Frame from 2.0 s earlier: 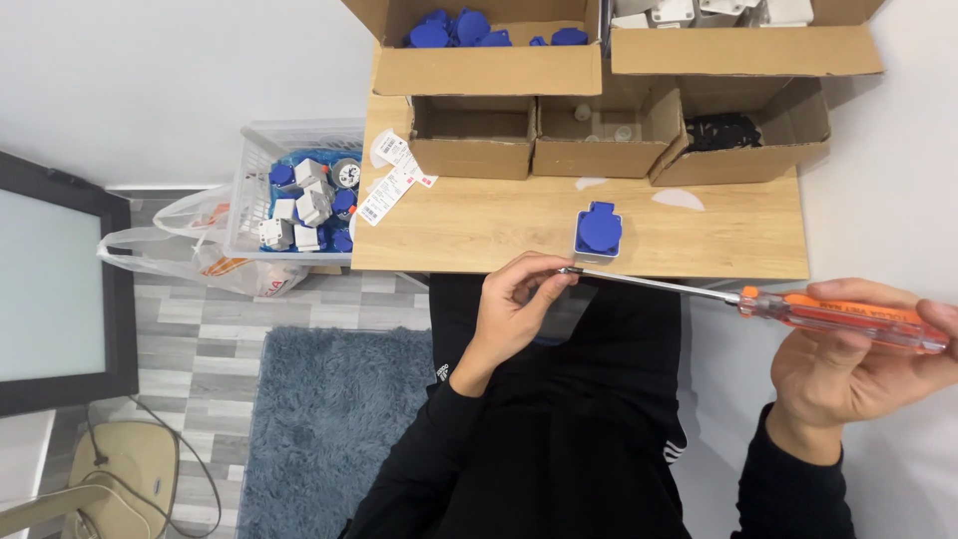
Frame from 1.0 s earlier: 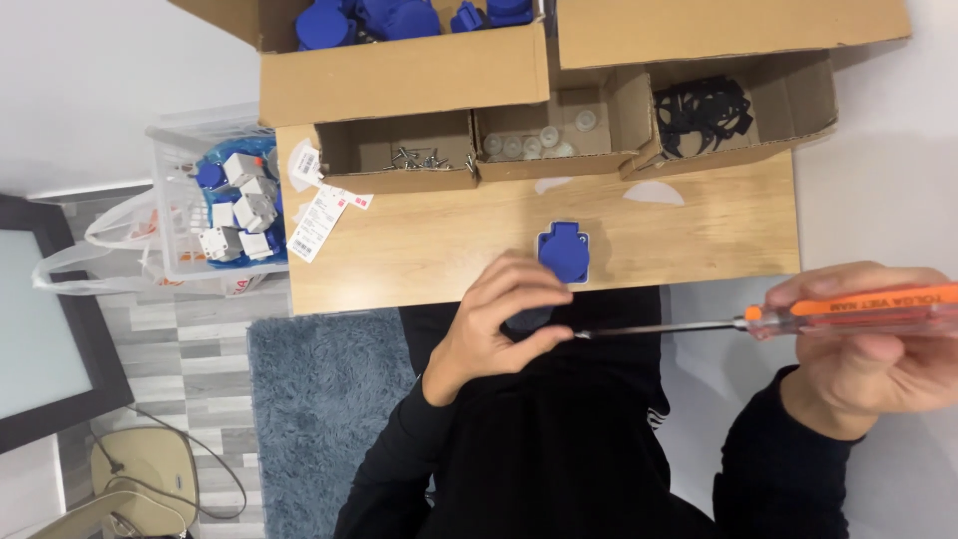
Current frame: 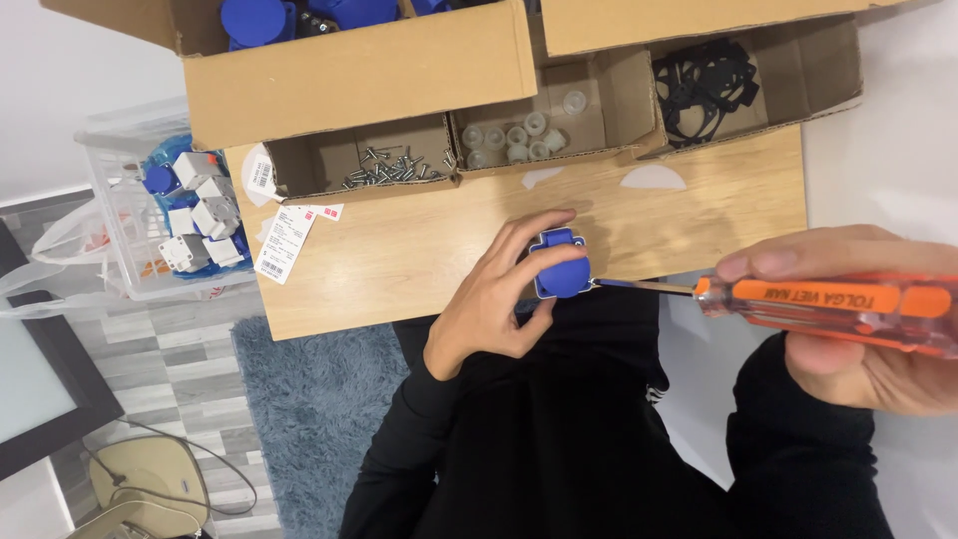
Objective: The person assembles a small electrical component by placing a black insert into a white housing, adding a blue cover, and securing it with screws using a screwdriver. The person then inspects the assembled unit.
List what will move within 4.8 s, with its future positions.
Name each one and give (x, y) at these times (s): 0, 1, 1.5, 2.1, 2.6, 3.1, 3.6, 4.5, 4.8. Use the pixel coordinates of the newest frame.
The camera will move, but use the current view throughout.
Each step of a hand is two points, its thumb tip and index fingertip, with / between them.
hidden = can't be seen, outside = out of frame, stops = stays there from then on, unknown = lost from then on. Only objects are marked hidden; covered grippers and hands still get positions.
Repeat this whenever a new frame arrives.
orange-handled screwdriver: (763, 296) (760, 287) (760, 294) (747, 311) (741, 303) (746, 308) (737, 322) (735, 299) (742, 302)
left hand: (545, 297)/(583, 252) (578, 307)/(576, 239) stops
right hand: (812, 339)/(766, 261) (686, 301)/(841, 261) (791, 315)/(756, 242) (692, 320)/(804, 285) (806, 298)/(721, 284) (632, 306)/(795, 297) (798, 324)/(699, 300) (771, 311)/(737, 274) (700, 298)/(745, 295)

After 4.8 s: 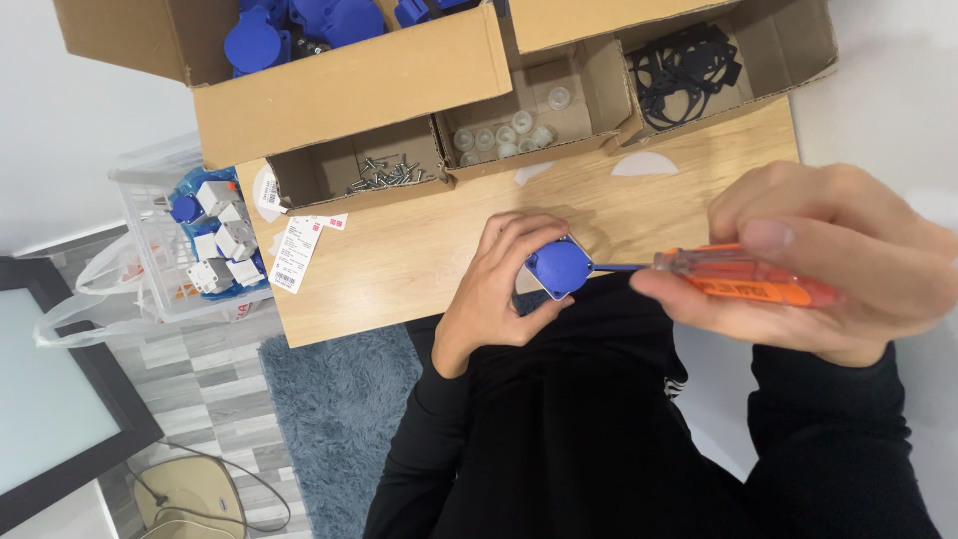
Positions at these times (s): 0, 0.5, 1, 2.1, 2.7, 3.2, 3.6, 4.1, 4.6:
orange-handled screwdriver: (711, 274) (713, 284) (707, 276) (706, 280) (717, 284) (714, 305) (760, 257) (632, 186) (546, 167)
left hand: (575, 299)/(567, 232) (576, 297)/(567, 231) (576, 298)/(568, 233) (577, 298)/(568, 233) (577, 299)/(568, 234) (577, 298)/(569, 233) (582, 291)/(548, 224) (575, 287)/(560, 234) (567, 268)/(560, 229)
right hand: (674, 275)/(711, 266) (769, 260)/(665, 260) (634, 303)/(733, 246) (677, 301)/(734, 238) (666, 297)/(733, 243) (689, 332)/(735, 256) (880, 285)/(809, 217) (698, 189)/(675, 143) (581, 201)/(576, 146)

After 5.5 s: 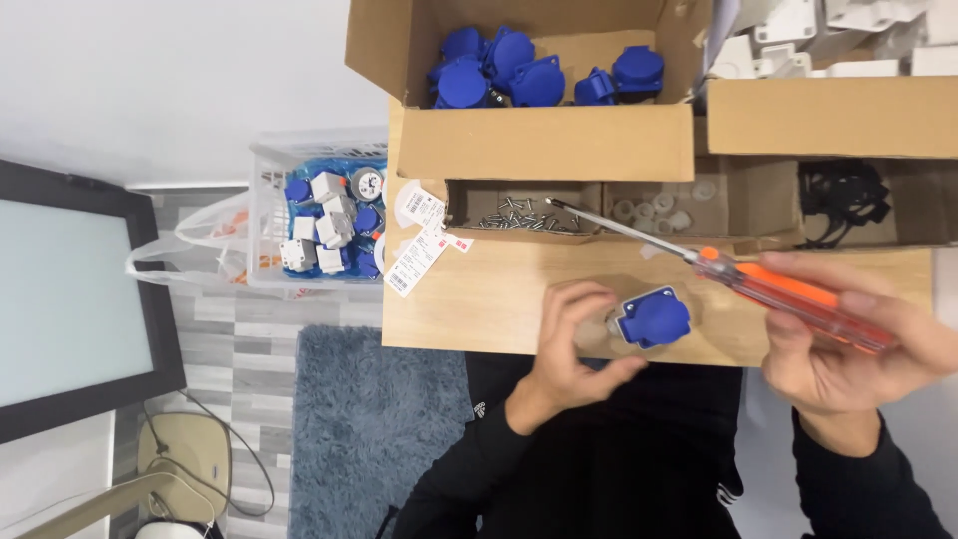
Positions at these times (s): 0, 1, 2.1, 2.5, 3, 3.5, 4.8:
orange-handled screwdriver: (741, 277) (824, 403) (828, 391) (883, 417) (956, 381) (900, 369) (867, 381)
white socket housing with blue cover: (644, 320) (653, 327) (653, 327) (653, 327) (657, 349) stops
small metal screw: (549, 201) (582, 323) (591, 343) (659, 417) (734, 367) (746, 370) hidden
left hand: (642, 360)/(610, 296) (579, 326)/(581, 316) (591, 349)/(589, 345) (653, 394)/(655, 361) (662, 374)/(682, 318) (668, 379)/(680, 313) (668, 381)/(677, 314)
right hand: (781, 309)/(854, 298) (907, 442)/outside (917, 424)/outside (941, 439)/outside outside (890, 391)/outside (878, 389)/(911, 356)

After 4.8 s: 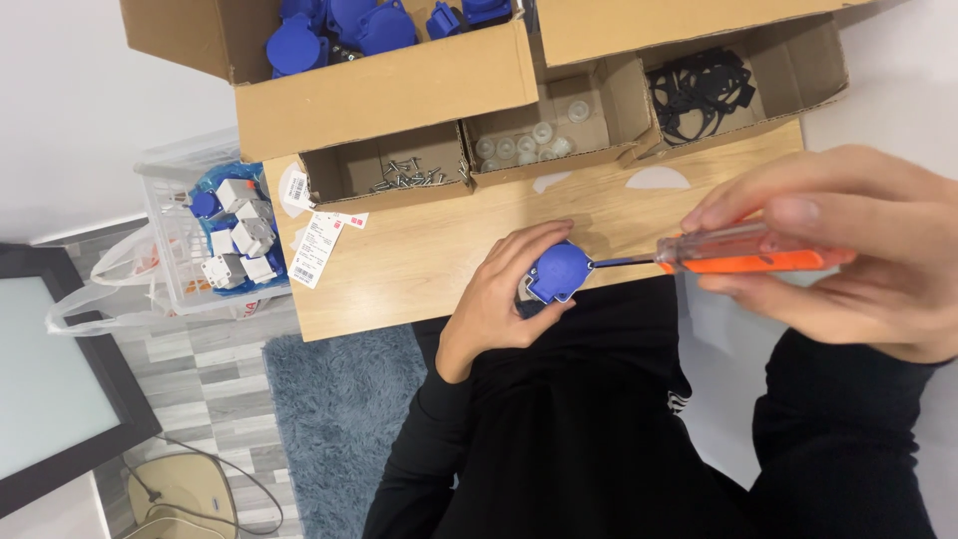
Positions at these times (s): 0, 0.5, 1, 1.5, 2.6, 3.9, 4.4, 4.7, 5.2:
orange-handled screwdriver: (718, 252) (722, 267) (720, 264) (733, 262) (721, 267) (712, 281) (712, 270) (699, 279) (698, 278)
right hand: (734, 257)/(743, 215) (644, 278)/(773, 237) (752, 281)/(740, 232) (640, 267)/(794, 234) (659, 300)/(779, 233) (750, 254)/(678, 248) (647, 290)/(723, 234) (663, 310)/(711, 242) (682, 311)/(711, 251)

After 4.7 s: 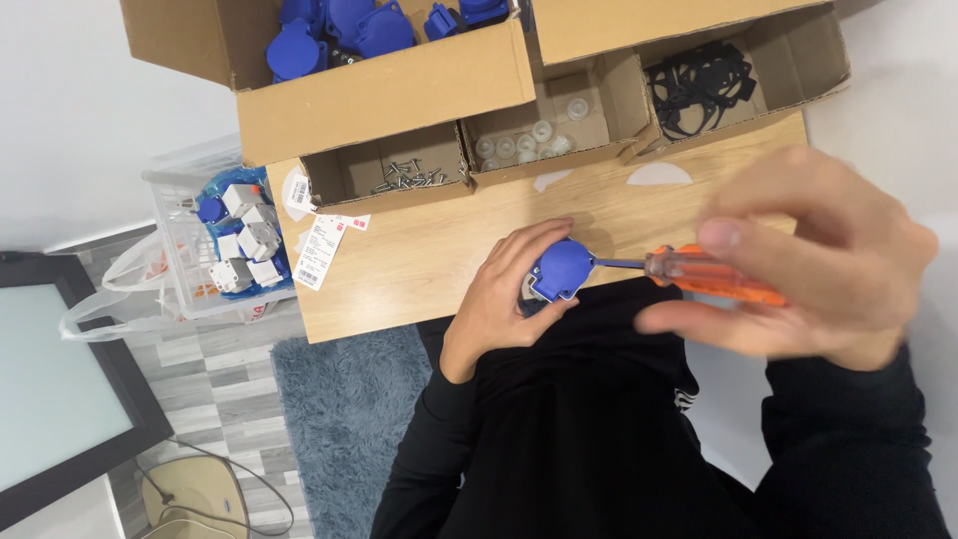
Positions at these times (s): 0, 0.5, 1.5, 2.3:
orange-handled screwdriver: (693, 269) (692, 269) (713, 265) hidden
white socket housing with blue cover: (560, 271) (560, 270) (558, 267) (569, 233)
left hand: (580, 301)/(571, 230) (581, 300)/(569, 231) (579, 295)/(565, 231) (591, 263)/(569, 191)
right hand: (659, 302)/(704, 232) (678, 303)/(703, 240) (721, 262)/(711, 239) (342, 470)/(334, 457)

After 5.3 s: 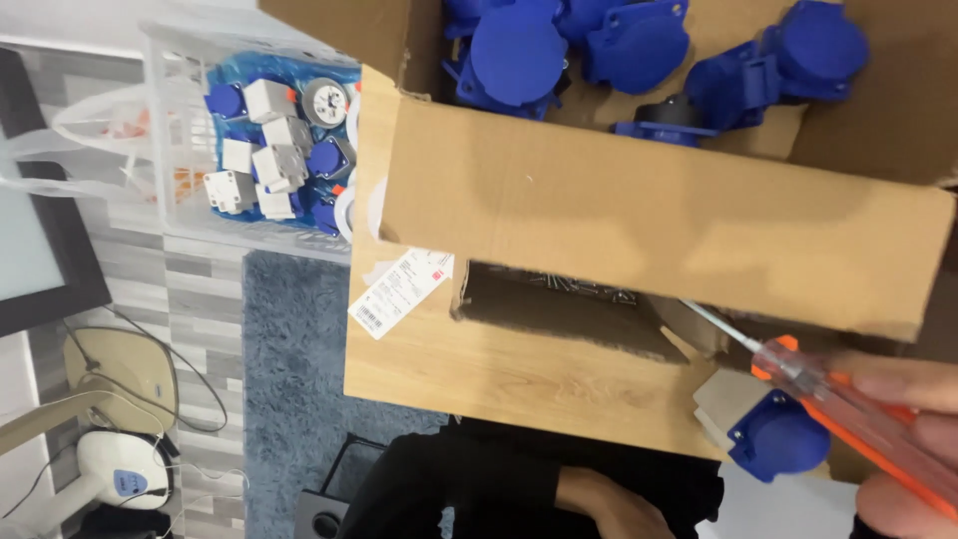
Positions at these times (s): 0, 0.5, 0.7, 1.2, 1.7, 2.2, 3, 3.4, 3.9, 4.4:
orange-handled screwdriver: hidden (956, 409) outside outside outside outside outside outside outside outside
small metal screw: hidden (634, 244) (689, 351) outside outside outside outside outside outside outside

